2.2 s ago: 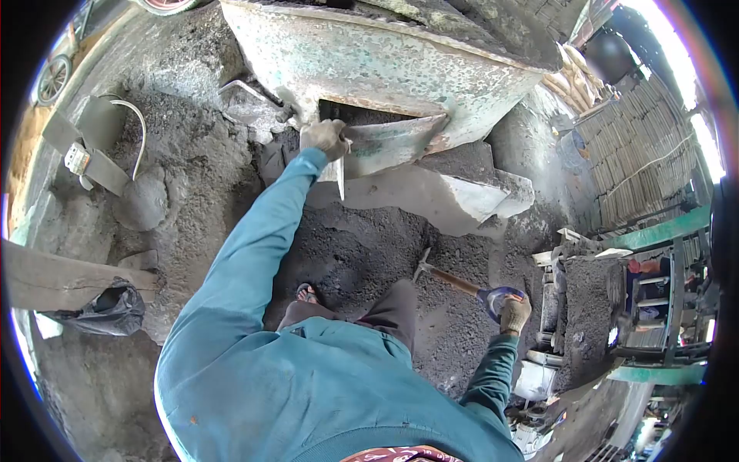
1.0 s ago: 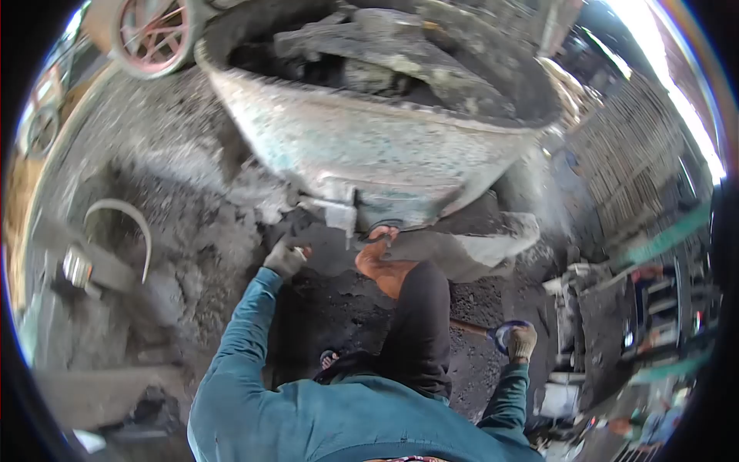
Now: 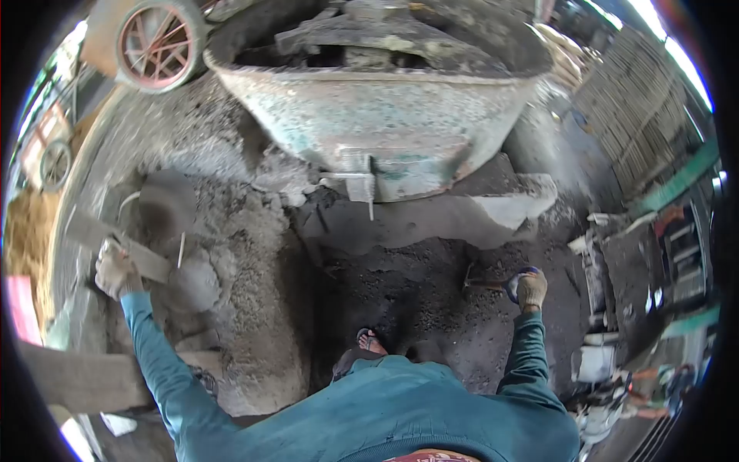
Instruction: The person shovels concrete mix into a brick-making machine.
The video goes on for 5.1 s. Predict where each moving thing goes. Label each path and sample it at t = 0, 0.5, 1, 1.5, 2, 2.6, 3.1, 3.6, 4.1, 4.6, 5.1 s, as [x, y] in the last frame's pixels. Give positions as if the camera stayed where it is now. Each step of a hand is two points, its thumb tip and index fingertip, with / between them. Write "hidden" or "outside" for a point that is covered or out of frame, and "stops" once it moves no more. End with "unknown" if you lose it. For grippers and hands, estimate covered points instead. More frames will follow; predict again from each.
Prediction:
wooden shovel with blue D-grip: [491, 284] [495, 310] [525, 383] [485, 370] [467, 346] [456, 359] [550, 372] [487, 410] [474, 397] [450, 372] [491, 382]
left hand: [122, 254]/[114, 249] [254, 281]/[239, 268] [496, 341]/[498, 350] [491, 378]/[490, 384] [469, 343]/[469, 347] [462, 366]/[460, 368] [579, 371]/[576, 366] [483, 393]/[481, 402] [473, 403]/[473, 408] [452, 362]/[451, 364] [501, 386]/[497, 388]
right hand: [525, 275]/[528, 274] [502, 320]/[509, 314] [561, 439]/[563, 426] outside/[488, 461] [484, 412]/[486, 412] [430, 450]/[431, 451] [481, 429]/[481, 428] outside outside [451, 435]/[453, 434] outside

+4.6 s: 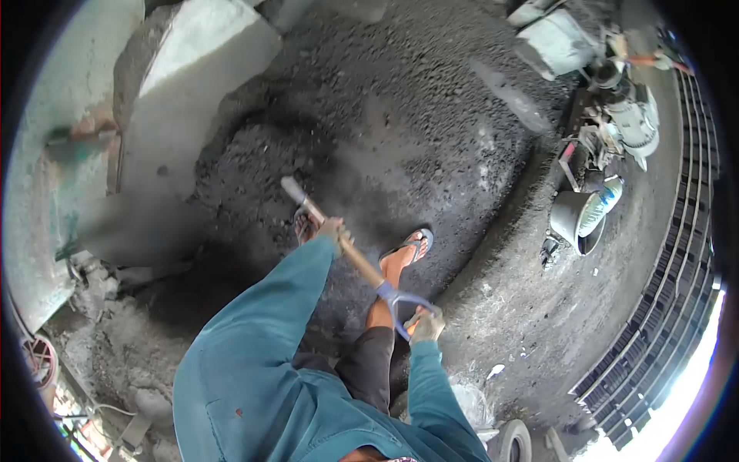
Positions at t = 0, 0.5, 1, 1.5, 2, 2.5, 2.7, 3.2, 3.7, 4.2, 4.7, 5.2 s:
wooden shovel with blue D-grip: [339, 239] [338, 259] hidden [370, 235] [354, 283] [314, 266] [319, 285] [474, 225] hidden hidden [219, 423] [95, 365]
left hand: [337, 218]/[338, 222] [366, 248]/[366, 252] unknown
right hand: [421, 310]/[424, 305] [422, 388]/[418, 392] [474, 426]/[509, 426] [459, 377]/[466, 370] [435, 371]/[436, 364] [398, 331]/[400, 328] [417, 351]/[419, 348] [486, 378]/[487, 376] unknown

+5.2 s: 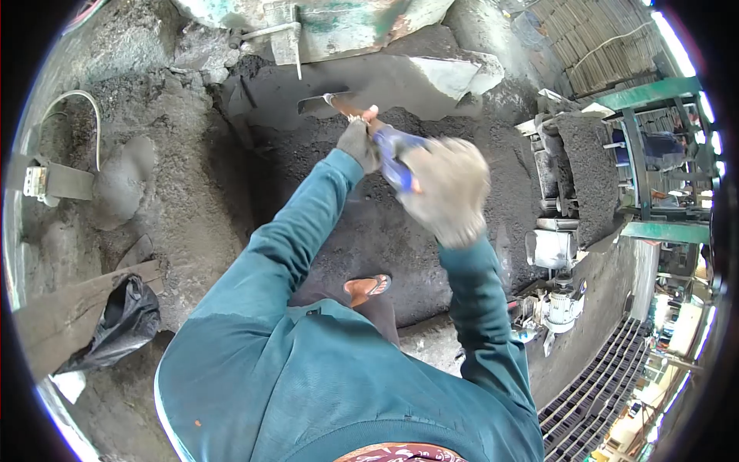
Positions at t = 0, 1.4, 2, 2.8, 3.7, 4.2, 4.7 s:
wooden shovel with blue D-grip: [364, 118] [360, 256] [345, 240] [579, 285] [581, 212] [541, 254] [563, 239]
left hand: [375, 113]/[383, 123] [369, 261]/[369, 264] [348, 233]/[348, 236] [580, 291]/[574, 292] [593, 217]/[587, 221] [572, 258]/[567, 265] [585, 220]/[582, 247]
right hand: [406, 180]/[410, 166] [395, 336]/[395, 335] [381, 323]/[381, 322] [509, 384]/[505, 381] [498, 294]/[502, 290] [439, 364]/[438, 364] [473, 375]/[466, 374]

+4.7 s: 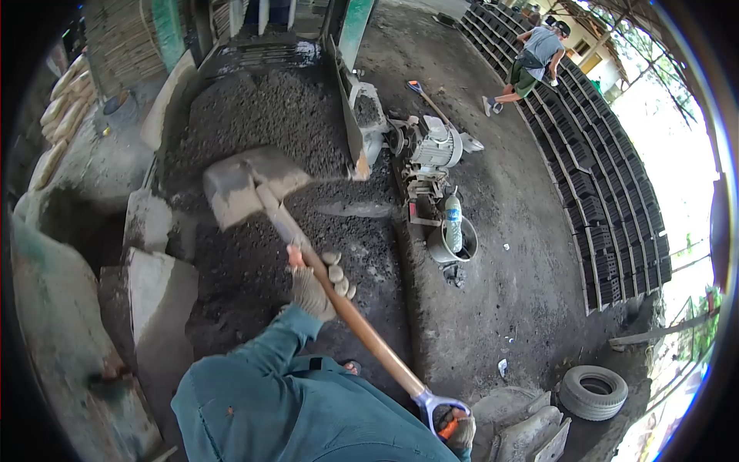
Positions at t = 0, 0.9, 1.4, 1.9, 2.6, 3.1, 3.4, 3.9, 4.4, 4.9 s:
wooden shovel with blue D-grip: [316, 268] [300, 175] [368, 262] [314, 145] [396, 308] [356, 215] [397, 223] [263, 133] [297, 246] [315, 398]
left hand: [283, 247]/[329, 257] [289, 126]/[300, 141] [384, 248]/[387, 254] [307, 94]/[310, 106] [421, 311]/[419, 312] [335, 155]/[349, 170] [356, 191]/[416, 215] [233, 119]/[259, 117] [310, 259]/[324, 253] [273, 390]/[282, 393]
right hand: [456, 410]/[451, 413] [429, 336]/[426, 333] [471, 420]/[467, 418] [401, 293]/[403, 283] [488, 440]/[489, 434] [486, 386]/[495, 367] [691, 291]/[711, 273] [550, 155]/[602, 119] [459, 307]/[457, 304] [410, 359]/[403, 343]

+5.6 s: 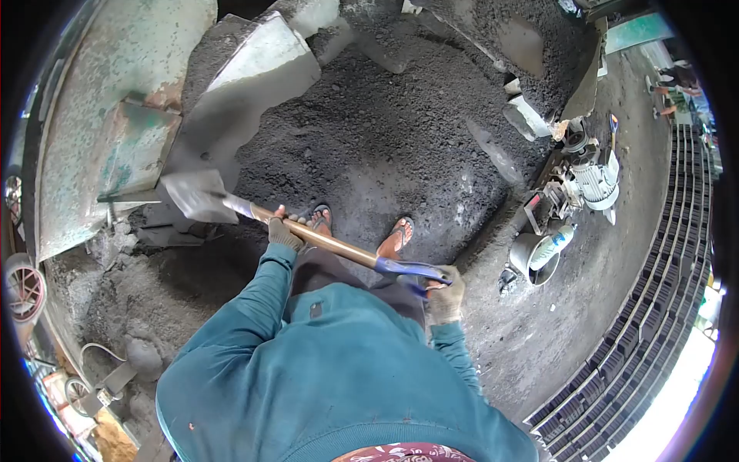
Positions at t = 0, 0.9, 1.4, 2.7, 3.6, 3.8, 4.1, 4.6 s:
wooden shovel with blue D-grip: [306, 233] [366, 169] [340, 195] [341, 199] [367, 159] [374, 218] [341, 229] [310, 220]
left hand: [282, 206]/[289, 216] [367, 160]/[368, 166] [349, 190]/[352, 194] [340, 187]/[339, 191] [387, 149]/[390, 163] [380, 210]/[384, 220] [346, 222]/[349, 230] [316, 212]/[319, 216]
right hand: [427, 279]/[435, 270] [431, 224]/[432, 225] [411, 287]/[411, 287] [396, 249]/[399, 248] [441, 266]/[441, 265] [446, 300]/[448, 300] [401, 298]/[407, 295] [382, 286]/[385, 283]

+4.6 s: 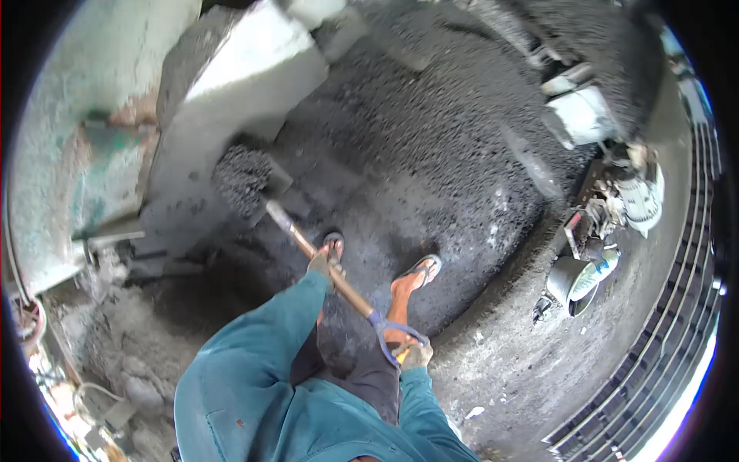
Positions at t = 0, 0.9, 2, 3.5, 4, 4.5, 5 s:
wooden shovel with blue D-grip: [319, 259] [421, 247] [387, 251] [219, 349] [193, 300] [115, 222] [130, 197]
left hand: [326, 247]/[330, 251] [442, 246]/[444, 258] [423, 259]/[418, 268] [224, 305]/[233, 306] [218, 272]/[226, 276] [213, 299]/[217, 297] [177, 250]/[182, 247]
right hand: [408, 339]/[412, 336] [486, 365]/[487, 366] [466, 370]/[467, 367] [229, 410]/[222, 392] [159, 362]/[156, 345] [134, 213]/[104, 202] [134, 193]/[131, 180]

